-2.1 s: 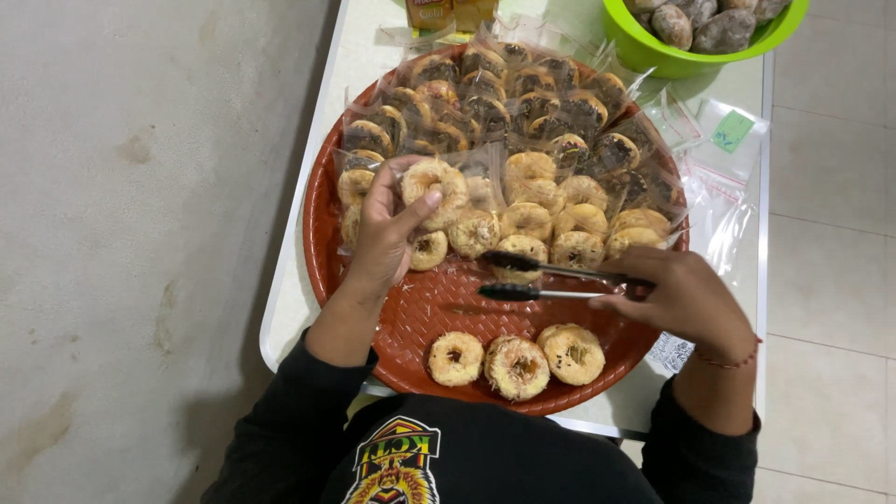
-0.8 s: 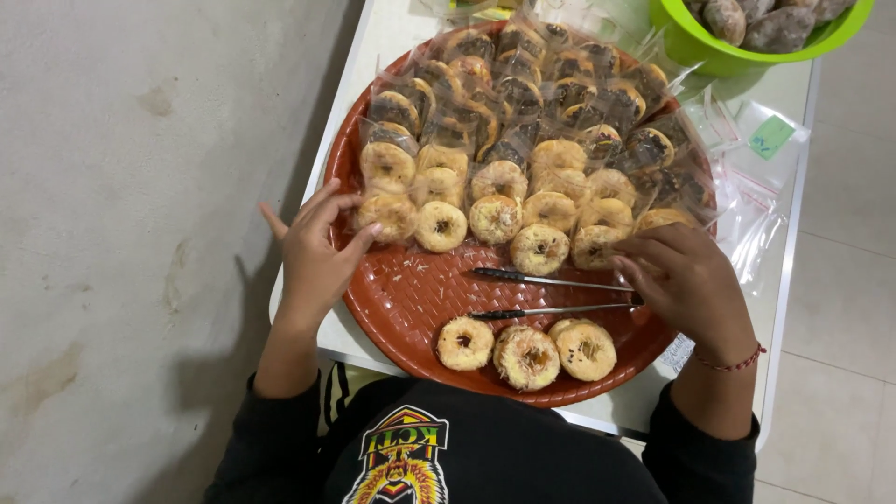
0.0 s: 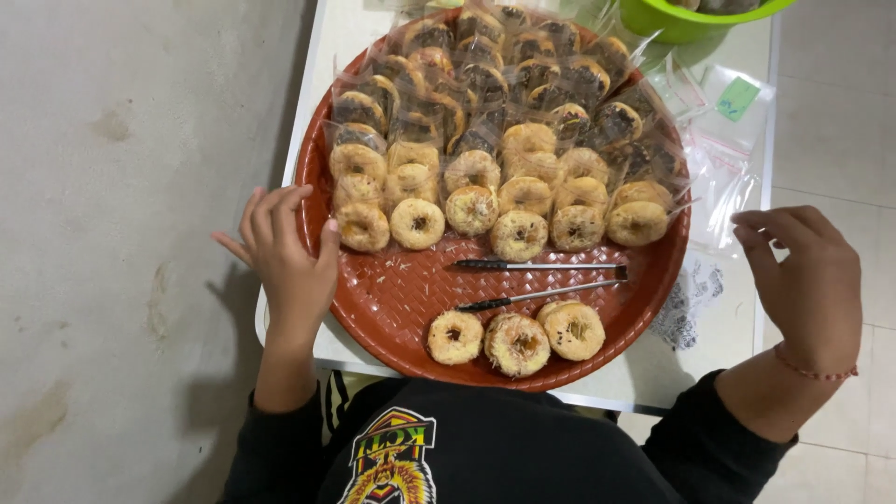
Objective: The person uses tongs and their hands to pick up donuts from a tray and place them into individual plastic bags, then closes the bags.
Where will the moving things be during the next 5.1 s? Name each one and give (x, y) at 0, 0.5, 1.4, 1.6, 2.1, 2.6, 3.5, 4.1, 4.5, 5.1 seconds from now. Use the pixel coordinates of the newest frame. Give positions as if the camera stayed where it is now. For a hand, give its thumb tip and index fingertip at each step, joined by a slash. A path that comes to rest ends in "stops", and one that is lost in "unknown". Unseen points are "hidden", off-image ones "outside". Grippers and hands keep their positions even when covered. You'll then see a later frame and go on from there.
clear plastic bag: hidden (720, 188) (734, 193) (792, 210) (541, 208) (569, 208) (549, 234) (546, 238) (543, 233) (538, 225)
left hand: (328, 225)/(313, 198) (524, 183)/(525, 159) (521, 187)/(532, 175) (530, 195)/(541, 178) (538, 241)/(562, 209) (536, 223)/(550, 216) (539, 220)/(541, 217) (531, 208)/(528, 205) (535, 196)/(519, 216) (526, 205)/(530, 199)
right hand: (744, 231)/(737, 220) (680, 217)/(688, 198) (784, 191)/(769, 190) (838, 195)/(818, 207) (558, 234)/(560, 207) (592, 234)/(616, 179) (566, 222)/(566, 212) (581, 233)/(564, 238) (565, 255)/(544, 236) (565, 231)/(544, 215)

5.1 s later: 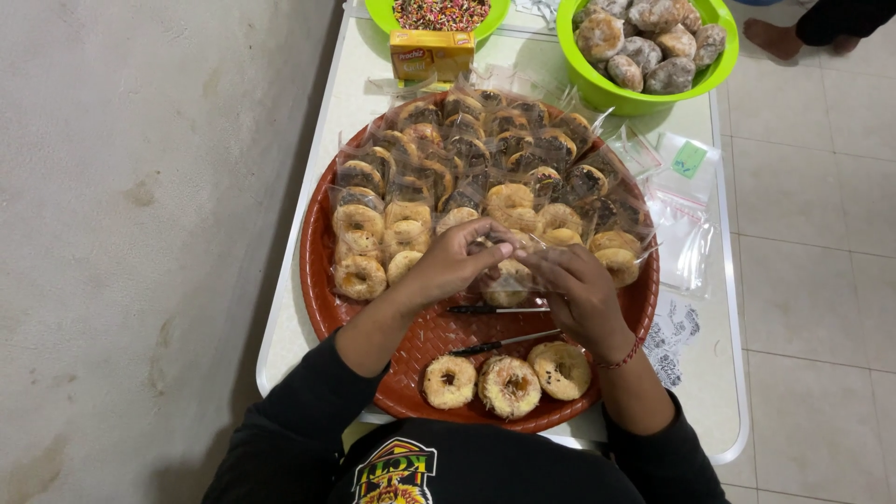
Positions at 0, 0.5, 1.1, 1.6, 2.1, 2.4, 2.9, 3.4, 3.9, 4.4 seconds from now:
clear plastic bag: (515, 269) (518, 259) (526, 237) (528, 248) (543, 258) (536, 254) (540, 263) (538, 256) (532, 258) (486, 216)
left hand: (504, 252)/(507, 247) (513, 241)/(513, 217) (502, 228)/(519, 196) (502, 263)/(522, 199) (499, 248)/(510, 200) (497, 241)/(500, 196) (504, 248)/(513, 208) (521, 262)/(514, 191) (519, 268)/(513, 187) (476, 205)/(472, 169)
right hand: (541, 274)/(520, 260) (536, 275)/(510, 269) (560, 266)/(528, 255) (555, 261)/(537, 243) (544, 267)/(547, 236) (532, 266)/(525, 255) (530, 280)/(522, 265) (535, 283)/(530, 246) (521, 287)/(503, 251) (556, 269)/(552, 247)

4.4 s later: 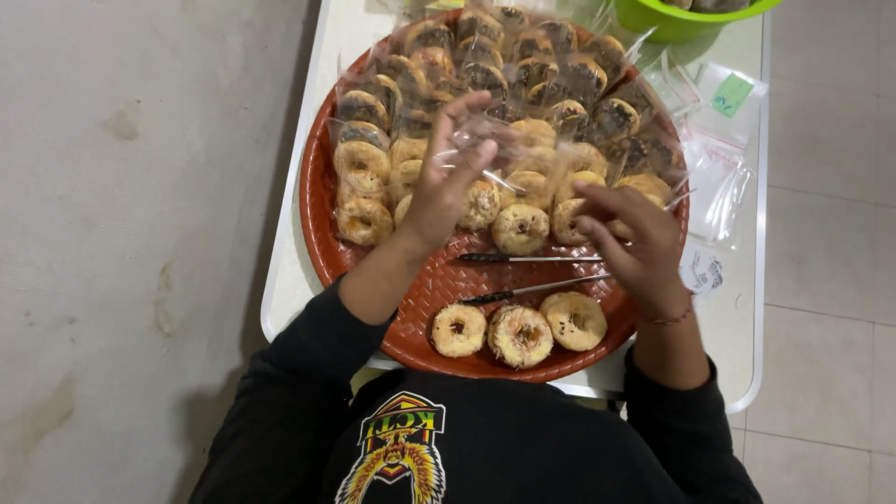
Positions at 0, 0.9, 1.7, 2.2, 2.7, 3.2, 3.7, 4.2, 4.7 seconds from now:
metal tongs with black tips: (543, 273) (539, 278) (567, 273) (609, 332) (601, 324) (560, 268) (575, 289) (551, 289) (560, 284)
clear plastic bag: (504, 157) (502, 163) (494, 164) (492, 167) (493, 167) (491, 165) (487, 163) (489, 164) (455, 157)
donut with grated cheese topping: (521, 337) (521, 337) (521, 337) (521, 337) (518, 340) (477, 273) (461, 270) (447, 275) (461, 261)
left hand: (493, 144)/(490, 101) (490, 160)/(478, 105) (486, 161)/(471, 104) (486, 162)/(469, 104) (488, 162)/(471, 104) (482, 160)/(465, 102) (482, 161)/(464, 100) (482, 160)/(465, 101) (449, 157)/(430, 99)
right hand: (579, 218)/(577, 193) (557, 291)/(548, 260) (587, 301)/(592, 264) (651, 362)/(653, 321) (638, 349)/(621, 312) (581, 287)/(579, 260) (599, 317)/(602, 274) (565, 315)/(569, 271) (593, 310)/(588, 278)

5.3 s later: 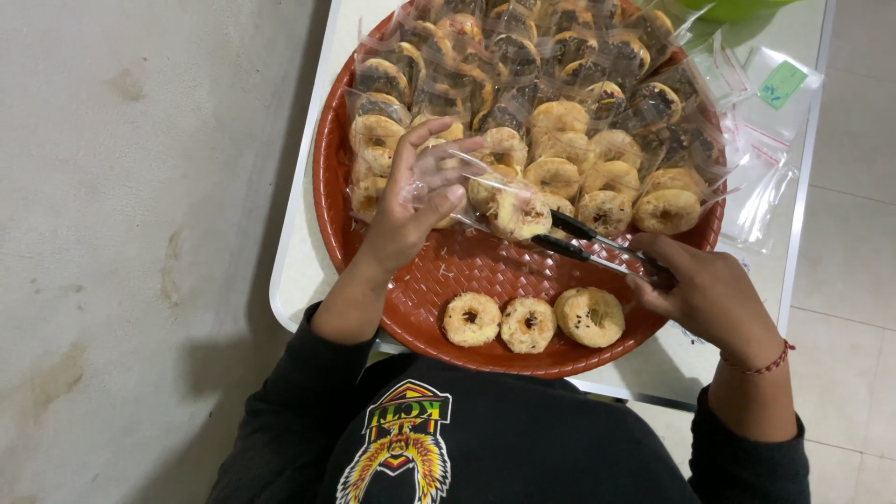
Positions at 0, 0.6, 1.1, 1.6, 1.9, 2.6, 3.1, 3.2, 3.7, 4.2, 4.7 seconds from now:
metal tongs with black tips: (605, 253) (608, 248) (601, 245) (601, 246) (591, 243) (584, 238) (584, 236) (581, 237) (573, 242) (584, 238) (548, 262)
clear plastic bag: (469, 182) (475, 187) (476, 183) (484, 192) (489, 193) (486, 193) (487, 194) (487, 195) (487, 206) (474, 192) (450, 171)
donut with grated cheese topping: (519, 211) (521, 203) (516, 198) (516, 203) (509, 199) (494, 194) (488, 193) (487, 195) (482, 205) (464, 191) (441, 170)
left hand: (461, 189)/(448, 126) (469, 197)/(452, 129) (472, 196)/(451, 126) (482, 213)/(455, 119) (491, 218)/(434, 109) (480, 195)/(437, 107) (481, 200)/(435, 106) (484, 207)/(441, 111) (495, 226)/(462, 130) (480, 205)/(440, 118) (438, 181)/(416, 103)
right hand: (634, 283)/(635, 246) (636, 277)/(637, 242) (627, 271)/(637, 252) (628, 275)/(634, 247) (617, 266)/(618, 242) (591, 251)/(607, 229) (597, 251)/(608, 234) (595, 250)/(605, 235) (592, 256)/(601, 239) (602, 258)/(614, 229) (562, 278)/(563, 245)

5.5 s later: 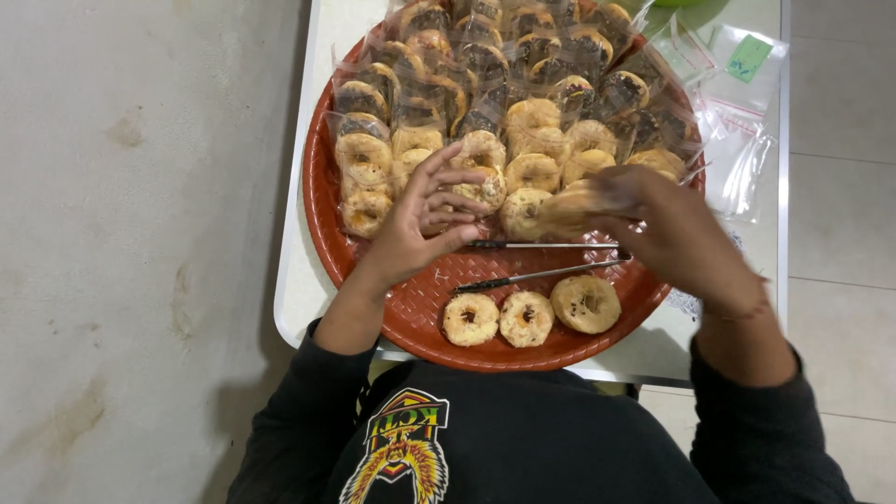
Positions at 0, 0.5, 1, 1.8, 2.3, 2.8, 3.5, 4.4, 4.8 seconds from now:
clear plastic bag: (581, 207) (640, 216) (649, 215) stops
donut with grated cheese topping: (571, 211) (632, 219) (646, 219) stops
clear plastic bag: hidden hidden (732, 174) (723, 143) (799, 158) (577, 195) (535, 206) stops
left hand: (478, 228)/(456, 143) (474, 232)/(481, 185) (472, 237)/(481, 187) (470, 233)/(480, 191) (466, 227)/(476, 191) (567, 251)/(567, 164) (534, 224)/(551, 189) (518, 186)/(511, 184) (522, 194)/(521, 185)
right hand: (601, 222)/(593, 194) (664, 219)/(654, 206) (768, 168)/(756, 159) (727, 165)/(711, 151) (841, 148)/(824, 158) (601, 203)/(608, 190) (575, 192)/(579, 189) (593, 196)/(591, 188) (567, 221)/(553, 215)

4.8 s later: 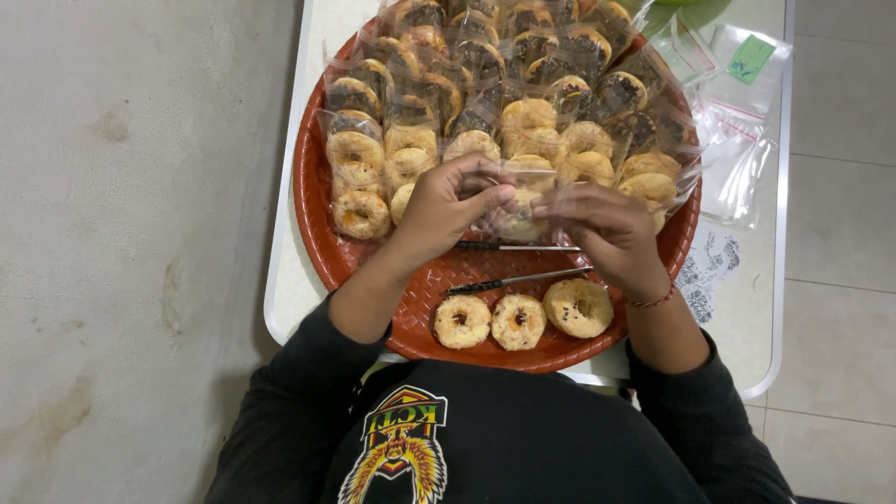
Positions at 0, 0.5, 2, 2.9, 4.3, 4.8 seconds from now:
metal tongs with black tips: (535, 263) (535, 263) (535, 263) (535, 263) (614, 271) (659, 316)
clear plastic bag: (529, 207) (533, 211) (536, 210) (485, 159) (465, 159) (465, 159)
left hand: (511, 191)/(511, 181) (515, 203)/(519, 171) (528, 234)/(535, 147) (467, 156)/(464, 123) (451, 156)/(446, 118) (449, 157)/(444, 116)
right hand: (558, 219)/(543, 213) (536, 224)/(528, 209) (544, 233)/(512, 217) (554, 234)/(554, 220) (634, 282)/(647, 277) (683, 326)/(720, 312)

